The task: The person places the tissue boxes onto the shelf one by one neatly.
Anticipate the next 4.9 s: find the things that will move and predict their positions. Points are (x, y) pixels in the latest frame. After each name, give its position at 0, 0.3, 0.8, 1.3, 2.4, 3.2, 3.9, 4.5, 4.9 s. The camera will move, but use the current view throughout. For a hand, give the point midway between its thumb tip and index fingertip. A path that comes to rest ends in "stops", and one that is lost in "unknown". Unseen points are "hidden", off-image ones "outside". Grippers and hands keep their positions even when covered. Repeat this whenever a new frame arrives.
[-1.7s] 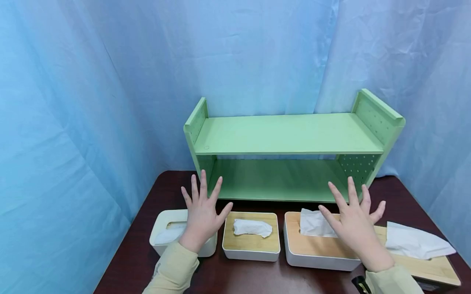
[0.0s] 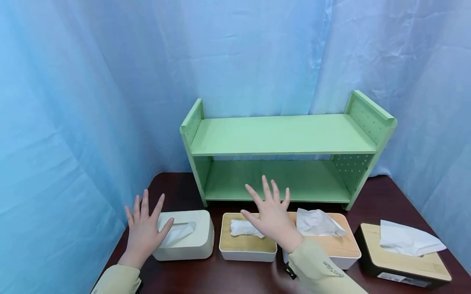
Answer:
all-white tissue box: (182, 234) (182, 234) (182, 234) (182, 234) (178, 233) (186, 217) (218, 214) (244, 200) (249, 182)
left hand: (174, 205) (168, 214) (166, 225) (168, 229) (168, 233) (174, 220) (205, 217) (230, 202) (233, 186)
right hand: (248, 197) (231, 209) (208, 228) (200, 234) (198, 236) (208, 223) (239, 221) (266, 209) (273, 192)

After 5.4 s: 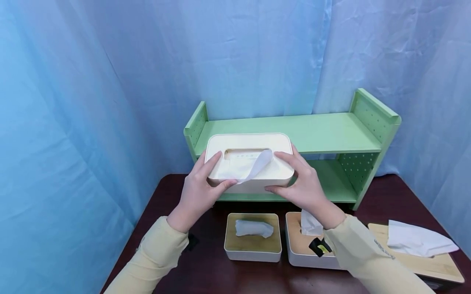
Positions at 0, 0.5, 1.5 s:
all-white tissue box: (249, 162) (245, 156) (243, 149)
left hand: (233, 167) (230, 162) (228, 152)
right hand: (275, 172) (270, 165) (266, 156)

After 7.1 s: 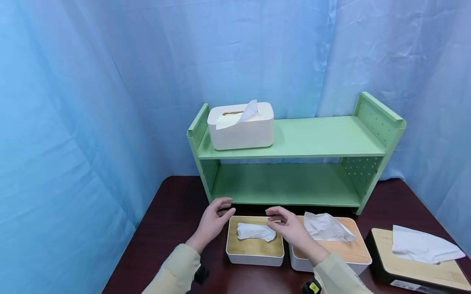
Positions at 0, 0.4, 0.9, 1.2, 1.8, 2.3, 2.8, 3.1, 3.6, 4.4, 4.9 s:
white tissue box with yellow bamboo lid: (255, 239) (255, 239) (254, 240) (254, 239) (253, 239) (252, 239) (247, 234) (244, 229) (245, 213) (267, 192) (292, 175)

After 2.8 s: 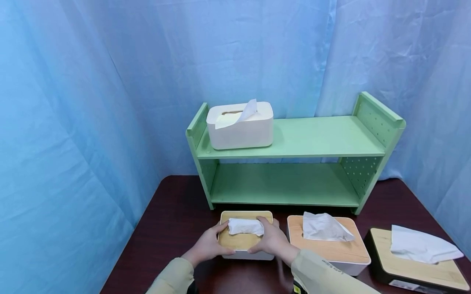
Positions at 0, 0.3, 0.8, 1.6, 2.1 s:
white tissue box with yellow bamboo lid: (247, 234) (243, 229) (244, 213) (267, 192) (292, 175)
left hand: (237, 233) (233, 229) (233, 216) (251, 196) (272, 180)
right hand: (257, 233) (255, 229) (260, 213) (284, 193) (310, 177)

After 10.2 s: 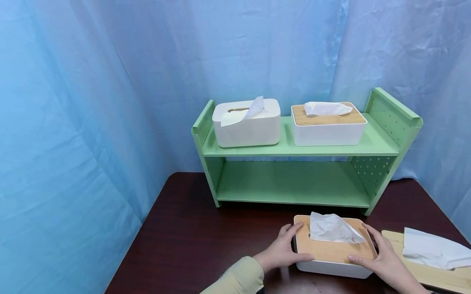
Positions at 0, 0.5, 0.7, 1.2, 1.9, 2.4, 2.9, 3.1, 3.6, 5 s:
white tissue box with peach wooden lid: (334, 246) (334, 245) (334, 245) (334, 245) (332, 245) (311, 238) (282, 232) (272, 226) (261, 212) (252, 190)
left hand: (310, 238) (312, 239) (312, 239) (313, 239) (311, 238) (291, 233) (264, 228) (256, 223) (245, 212) (238, 189)
right hand: (359, 236) (356, 239) (356, 239) (357, 239) (354, 239) (332, 233) (301, 227) (292, 222) (281, 211) (272, 188)

